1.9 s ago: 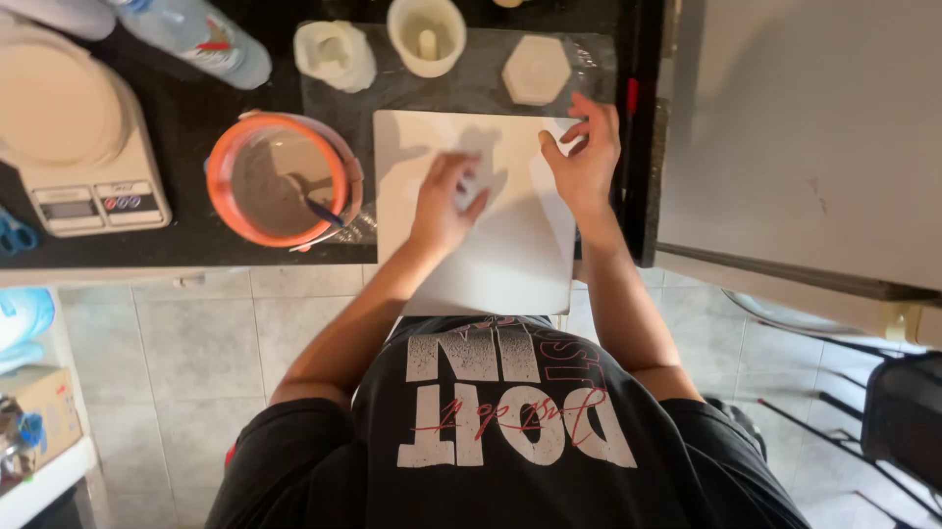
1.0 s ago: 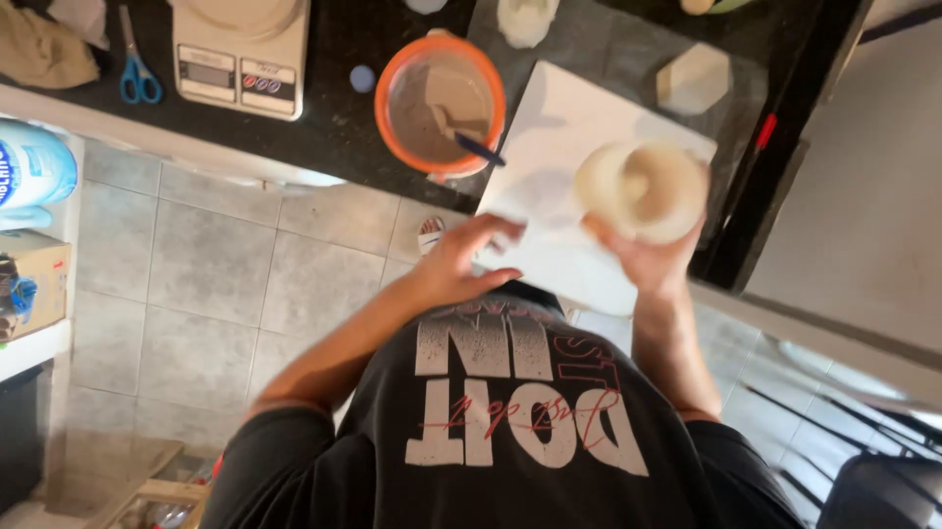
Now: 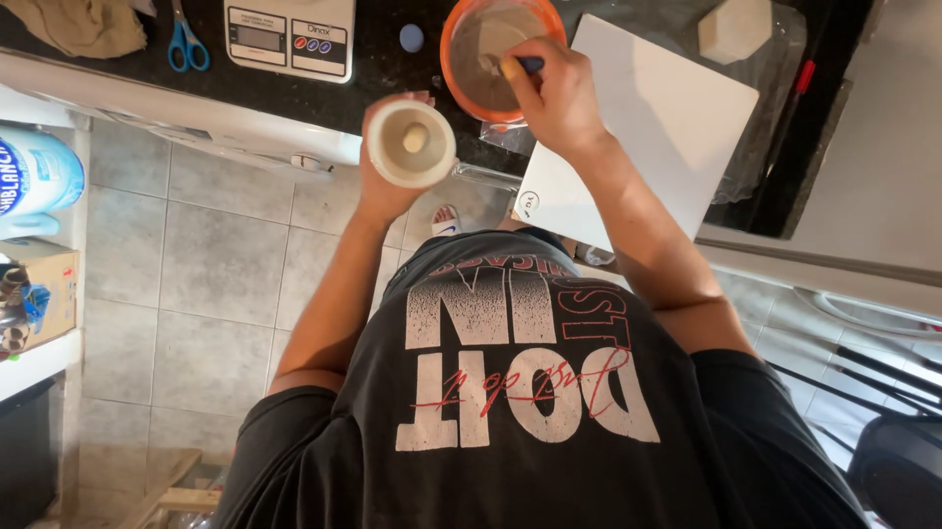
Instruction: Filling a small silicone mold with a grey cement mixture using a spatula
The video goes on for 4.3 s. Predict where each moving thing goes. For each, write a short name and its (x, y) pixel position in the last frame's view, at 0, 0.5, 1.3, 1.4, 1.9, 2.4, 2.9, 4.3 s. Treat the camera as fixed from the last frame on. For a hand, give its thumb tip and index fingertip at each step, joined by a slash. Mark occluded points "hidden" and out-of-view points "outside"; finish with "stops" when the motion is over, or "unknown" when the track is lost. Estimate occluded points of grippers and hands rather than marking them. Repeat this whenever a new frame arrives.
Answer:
round white silicone mold with center peg: (411, 144) (472, 162) (482, 170) (485, 169) (482, 170) (478, 170) (478, 171) (489, 178)
blue-handled spoon: (518, 66) (504, 82) (499, 50) (503, 43) (495, 51) (498, 63) (501, 75) (509, 37)
left hand: (454, 168)/(404, 100) (485, 177)/(465, 125) (492, 187)/(479, 145) (498, 188)/(480, 141) (479, 192)/(476, 143) (482, 192)/(466, 142) (488, 190)/(470, 145) (495, 209)/(480, 154)
right hand: (509, 63)/(511, 59) (490, 86)/(488, 77) (499, 48)/(520, 58) (498, 32)/(524, 61) (491, 56)/(489, 57) (466, 81)/(466, 90) (483, 87)/(486, 89) (504, 32)/(499, 32)

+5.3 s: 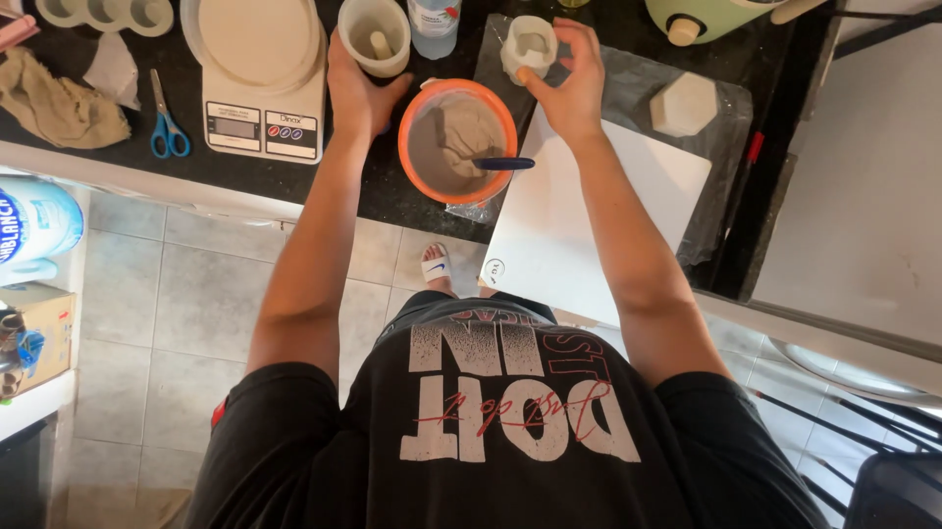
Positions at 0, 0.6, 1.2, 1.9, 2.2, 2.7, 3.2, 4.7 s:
round white silicone mold with center peg: (374, 35) hidden hidden hidden (389, 58) stops
faceted white silicone mold: (528, 49) (401, 182) (419, 263) (396, 206) (424, 167) (443, 182) (435, 182) (386, 235)
blue-handled spoon: (490, 162) (490, 162) (477, 156) (552, 139) (587, 141) (503, 242) (572, 159) (517, 150)
left hand: (411, 74)/(351, 18) (480, 202)/(394, 115) (452, 259)/(406, 205) (420, 221)/(392, 184) (450, 200)/(420, 142) (464, 217)/(445, 158) (465, 212)/(435, 154) (418, 253)/(383, 196)
right hand: (523, 71)/(546, 36) (411, 231)/(444, 168) (491, 156)/(488, 150) (625, 131)/(600, 138) (724, 151)/(676, 149) (561, 330)/(552, 274) (719, 200)/(679, 186) (577, 142)/(552, 148)

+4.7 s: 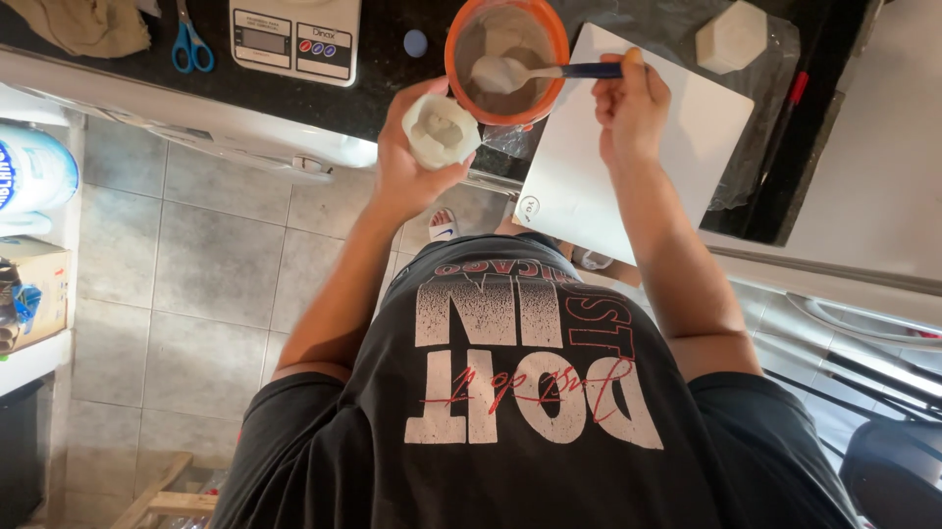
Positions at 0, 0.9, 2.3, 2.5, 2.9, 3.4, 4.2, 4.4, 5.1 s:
faceted white silicone mold: (440, 131) (513, 48) (634, 130) (683, 130) (664, 107) stops
blue-handled spoon: (561, 71) (620, 23) (524, 67) stops
left hand: (469, 158)/(440, 87) (535, 91)/(517, 17) (653, 167)/(648, 103) (707, 155)/(695, 98) (688, 126)/(677, 76) (674, 123)/(668, 72) (672, 129)/(657, 72) (666, 126)/(668, 78) (669, 122)/(664, 82)
right hand: (635, 50)/(605, 61) (757, 3)/(701, 9) (654, 129)/(672, 80) (672, 183)/(713, 119) (653, 139)/(686, 98) (658, 130)/(685, 88) (656, 141)/(688, 84) (657, 135)/(690, 83) (656, 132)/(676, 85)

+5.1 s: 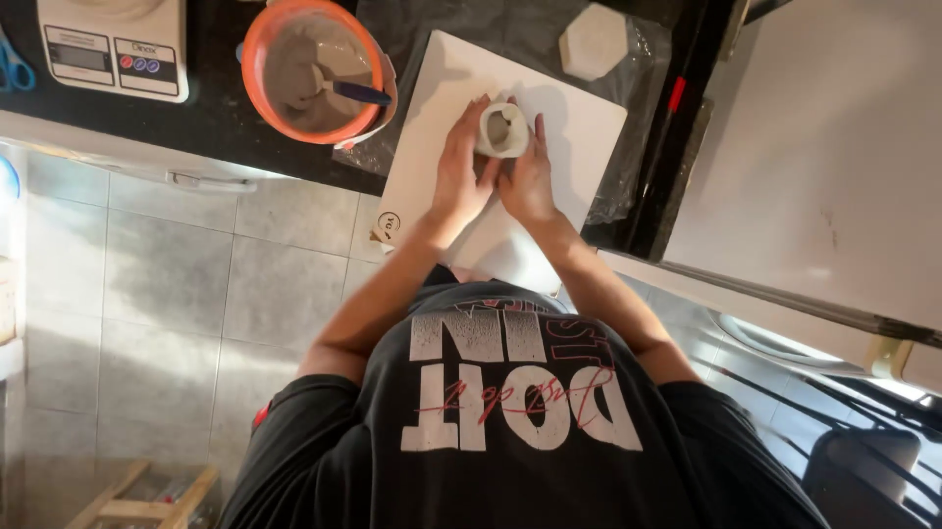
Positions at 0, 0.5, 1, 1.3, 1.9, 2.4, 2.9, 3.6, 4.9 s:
faceted white silicone mold: (502, 129) (504, 116) (509, 134) (502, 132) (550, 94) (577, 70) (552, 161) (546, 151) (489, 155)
left hand: (500, 149)/(483, 108) (507, 158)/(460, 101) (520, 161)/(496, 99) (508, 159)/(481, 104) (505, 146)/(480, 86) (486, 92)/(522, 75) (482, 149)/(538, 110) (449, 156)/(510, 87) (422, 140)/(483, 93)
right hand: (504, 156)/(509, 109) (501, 172)/(517, 113) (475, 158)/(525, 96) (483, 159)/(525, 105) (526, 136)/(549, 77) (577, 170)/outside (561, 315)/(453, 77) (517, 315)/(460, 36) (421, 241)/(428, 66)

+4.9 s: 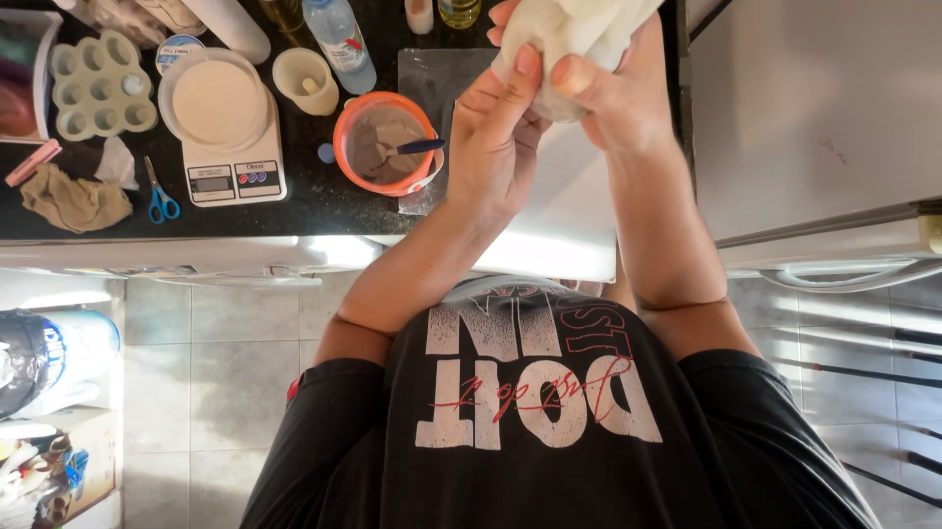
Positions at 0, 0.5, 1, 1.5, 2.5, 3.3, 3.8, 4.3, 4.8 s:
faceted white silicone mold: (571, 44) (572, 45) (576, 38) (598, 47) (605, 41) (521, 150) (526, 134) (526, 60) (380, 104)
left hand: (525, 59)/(552, 29) (538, 71)/(557, 32) (521, 73)/(542, 52) (533, 85)/(563, 54) (569, 144)/(555, 139) (532, 158)/(514, 119) (545, 150)/(511, 102) (482, 109)/(489, 90) (326, 117)/(342, 93)
right hand: (556, 72)/(527, 5) (564, 47)/outside (586, 50)/outside (608, 91)/outside (573, 77)/outside (508, 160)/(519, 114) (506, 158)/(523, 106) (547, 100)/(487, 3) (426, 152)/(379, 33)

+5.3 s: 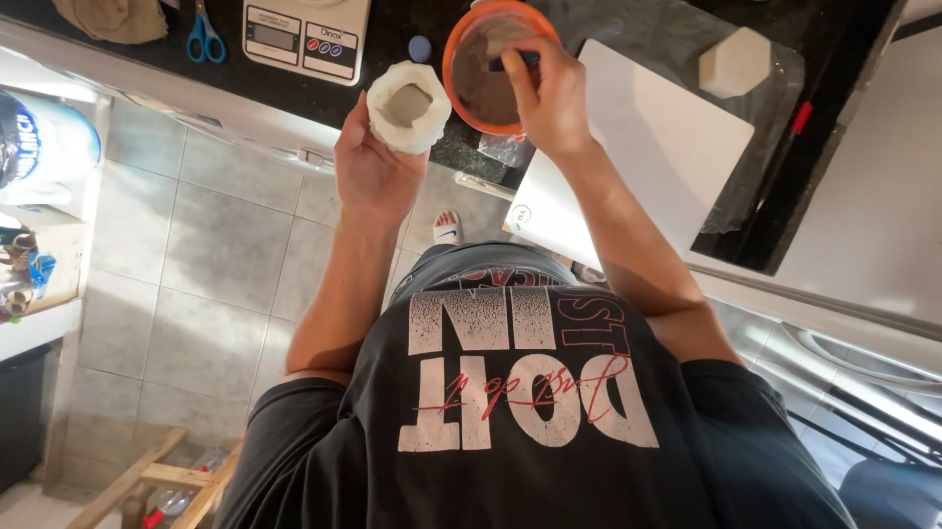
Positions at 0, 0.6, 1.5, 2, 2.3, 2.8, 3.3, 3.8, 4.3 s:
faceted white silicone mold: (408, 107) (417, 74) (511, 75) (513, 72) (507, 67) (454, 77) (674, 148) (666, 149) (636, 149)
blue-handled spoon: (508, 62) (526, 81) (654, 50) (613, 125) (684, 47) (538, 73) (530, 87) stops
left hand: (365, 102)/(386, 87) (374, 69)/(397, 64) (473, 56)/(510, 45) (481, 44)/(513, 41) (475, 31)/(503, 36) (417, 54)/(445, 43) (628, 117)/(660, 120) (668, 171)/(671, 111) (630, 158)/(648, 118)
right hand: (511, 53)/(510, 53) (580, 67)/(558, 71) (784, 68)/(756, 54) (671, 228)/(669, 183) (823, 76)/(779, 63) (565, 64)/(559, 61) (653, 191)/(735, 120) (651, 177)/(684, 118) (614, 166)/(653, 115)

